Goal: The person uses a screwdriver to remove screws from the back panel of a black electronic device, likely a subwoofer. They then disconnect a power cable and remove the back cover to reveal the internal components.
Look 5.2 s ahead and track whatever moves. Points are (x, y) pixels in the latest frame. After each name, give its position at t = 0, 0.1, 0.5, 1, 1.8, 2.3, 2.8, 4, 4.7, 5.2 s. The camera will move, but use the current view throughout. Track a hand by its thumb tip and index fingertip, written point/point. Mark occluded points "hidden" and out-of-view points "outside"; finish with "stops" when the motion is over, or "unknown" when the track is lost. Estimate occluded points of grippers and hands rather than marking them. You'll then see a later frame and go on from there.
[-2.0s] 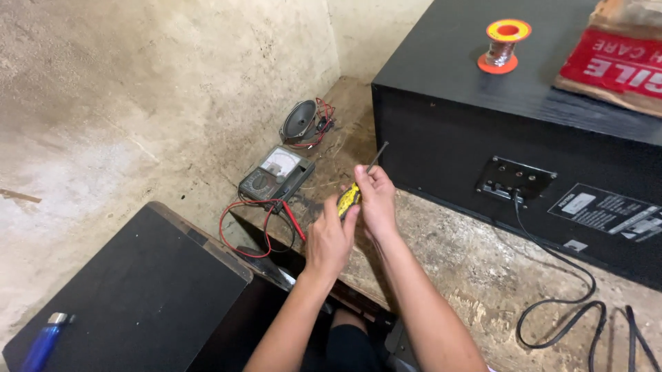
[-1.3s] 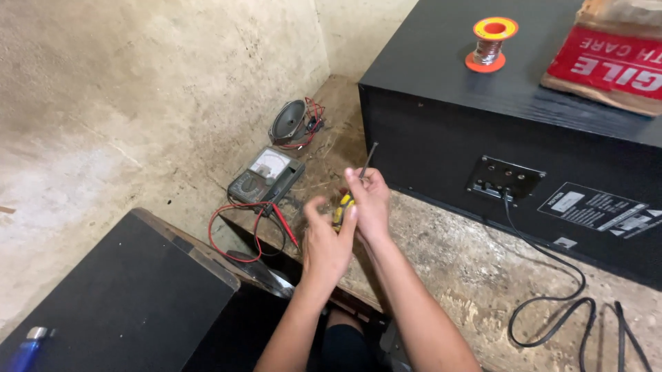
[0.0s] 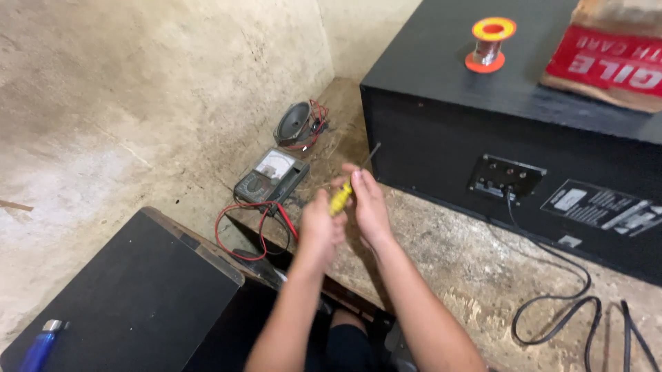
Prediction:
yellow and black screwdriver: (345, 192) (339, 188) (346, 199) (338, 191) hidden hidden (347, 215) (391, 233) stops
left hand: (322, 188)/(345, 202) (320, 184)/(341, 199) (351, 217)/(332, 202) (313, 189)/(345, 211) (376, 143)/(374, 159) (384, 142)/(376, 155) (330, 158)/(331, 167) (391, 249)/(378, 238) stops
right hand: (355, 173)/(344, 167) (354, 174)/(340, 159) (350, 174)/(353, 178) (347, 174)/(340, 164) (340, 193)/(338, 191) (343, 196)/(337, 194) (365, 190)/(352, 192) (391, 217)/(390, 209) (389, 218)/(389, 209) (392, 208)/(393, 202)

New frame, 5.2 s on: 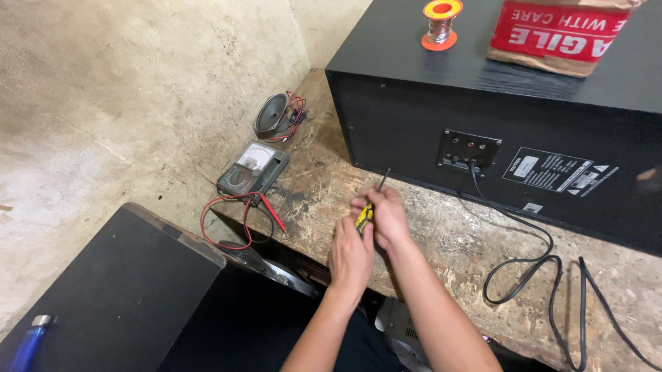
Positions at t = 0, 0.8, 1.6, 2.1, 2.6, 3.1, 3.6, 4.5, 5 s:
left hand: (371, 229)/(357, 220) (353, 195)/(361, 213) (361, 211)/(356, 223) (350, 215)/(366, 238) (363, 226)/(362, 227) (370, 235)/(361, 226) (372, 227)/(355, 219) (375, 242)/(362, 229) (367, 220)/(373, 232)
right hand: (369, 189)/(371, 184) (367, 193)/(361, 195) (371, 192)/(369, 198) (373, 191)/(368, 191) (375, 189)/(369, 194) (363, 199)/(374, 193) (361, 196)/(374, 193) (365, 199)/(378, 193) (386, 187)/(379, 187)

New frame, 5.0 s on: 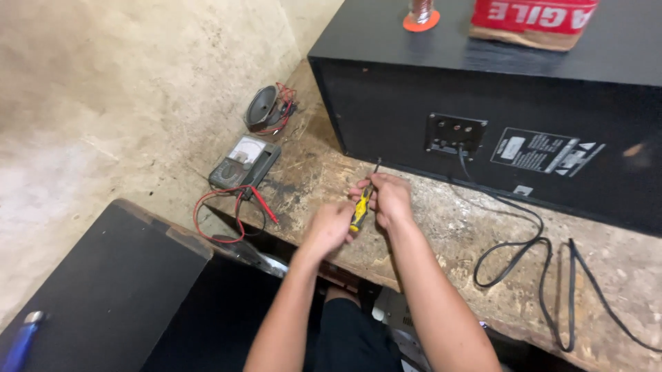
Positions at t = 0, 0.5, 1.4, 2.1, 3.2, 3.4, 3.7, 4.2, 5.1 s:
yellow and black screwdriver: (363, 204) (369, 202) (544, 258) (566, 249) (525, 241) (525, 240) (527, 248) (526, 265) (530, 227)
black power cord with plug: (509, 245) (509, 245) (509, 245) (521, 272) outside stops
left hand: (353, 207)/(360, 220) (385, 161)/(381, 165) (326, 151)/(307, 157) (493, 209)/(474, 213) (536, 217)/(521, 218) (537, 217)/(525, 219) (539, 217)/(525, 219) (528, 257)/(517, 246) (522, 276)/(517, 251)
right hand: (374, 175)/(368, 175) (366, 169)/(368, 174) (529, 257)/(556, 224) (554, 262)/(555, 245) (522, 249)/(509, 241) (523, 249)/(510, 241) (529, 250)/(515, 242) (517, 238)/(517, 240) (509, 228)/(520, 249)

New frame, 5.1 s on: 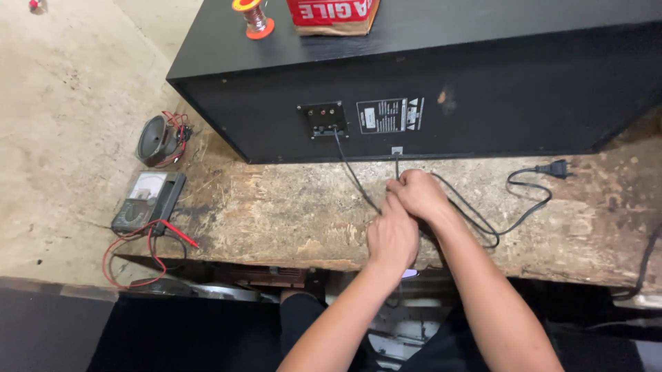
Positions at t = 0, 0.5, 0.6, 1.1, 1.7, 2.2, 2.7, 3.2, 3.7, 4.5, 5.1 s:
yellow and black screwdriver: (398, 177) (395, 178) (391, 202) (394, 200) (399, 208) (399, 205) (404, 217) (403, 208) (398, 206) (396, 206) (407, 206)
left hand: (402, 217)/(396, 199) (401, 214)/(390, 205) (398, 205)/(390, 207) (404, 212)/(391, 213) (413, 220)/(396, 215) (406, 219)/(403, 218) (422, 234)/(401, 225) (397, 221)/(409, 221) (400, 225)/(401, 218) (390, 217)/(402, 219) (390, 195)/(397, 185)
right hand: (385, 183)/(400, 197) (377, 185)/(397, 195) (377, 186)/(395, 196) (382, 189)/(396, 192) (390, 191)/(394, 191) (396, 184)/(393, 186) (389, 189)/(400, 191) (390, 187)/(393, 190) (394, 178)/(398, 189) (391, 187)/(384, 191) (398, 185)/(396, 187)

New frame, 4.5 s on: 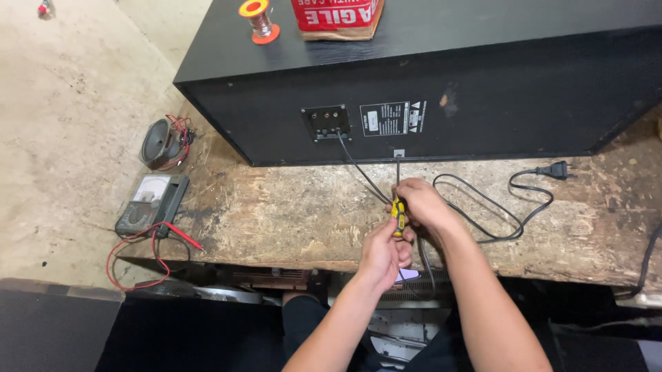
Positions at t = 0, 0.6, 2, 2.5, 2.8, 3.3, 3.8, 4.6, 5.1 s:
yellow and black screwdriver: (398, 208) (409, 207) (452, 224) (573, 189) (573, 190) (557, 206) stops
left hand: (393, 218)/(404, 220) (392, 196)/(399, 186) (398, 158)/(394, 162) (406, 158)/(399, 167) (398, 156)/(398, 159) (400, 155)/(393, 165) (396, 160)/(395, 160) (390, 163)/(391, 162) (396, 157)/(394, 160)
right hand: (393, 189)/(386, 192) (400, 186)/(398, 189) (454, 202)/(452, 188) (559, 187)/(583, 173) (572, 199)/(586, 177) (559, 216)/(562, 197) (560, 215)/(566, 194) (560, 219)/(568, 197) (561, 221)/(570, 197)

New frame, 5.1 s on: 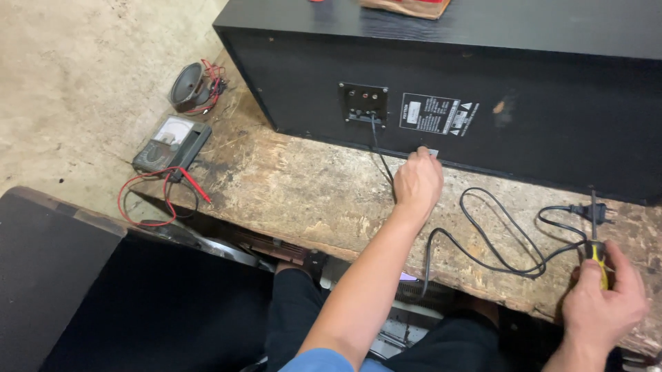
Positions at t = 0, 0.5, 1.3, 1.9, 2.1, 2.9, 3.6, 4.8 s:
yellow and black screwdriver: (595, 252) (643, 237) outside outside outside outside outside outside
left hand: (430, 155)/(426, 159) (258, 143)/(257, 149) (356, 107)/(358, 102) outside outside outside outside outside
right hand: (593, 266)/(611, 244) (581, 261)/(579, 250) outside outside outside outside outside outside

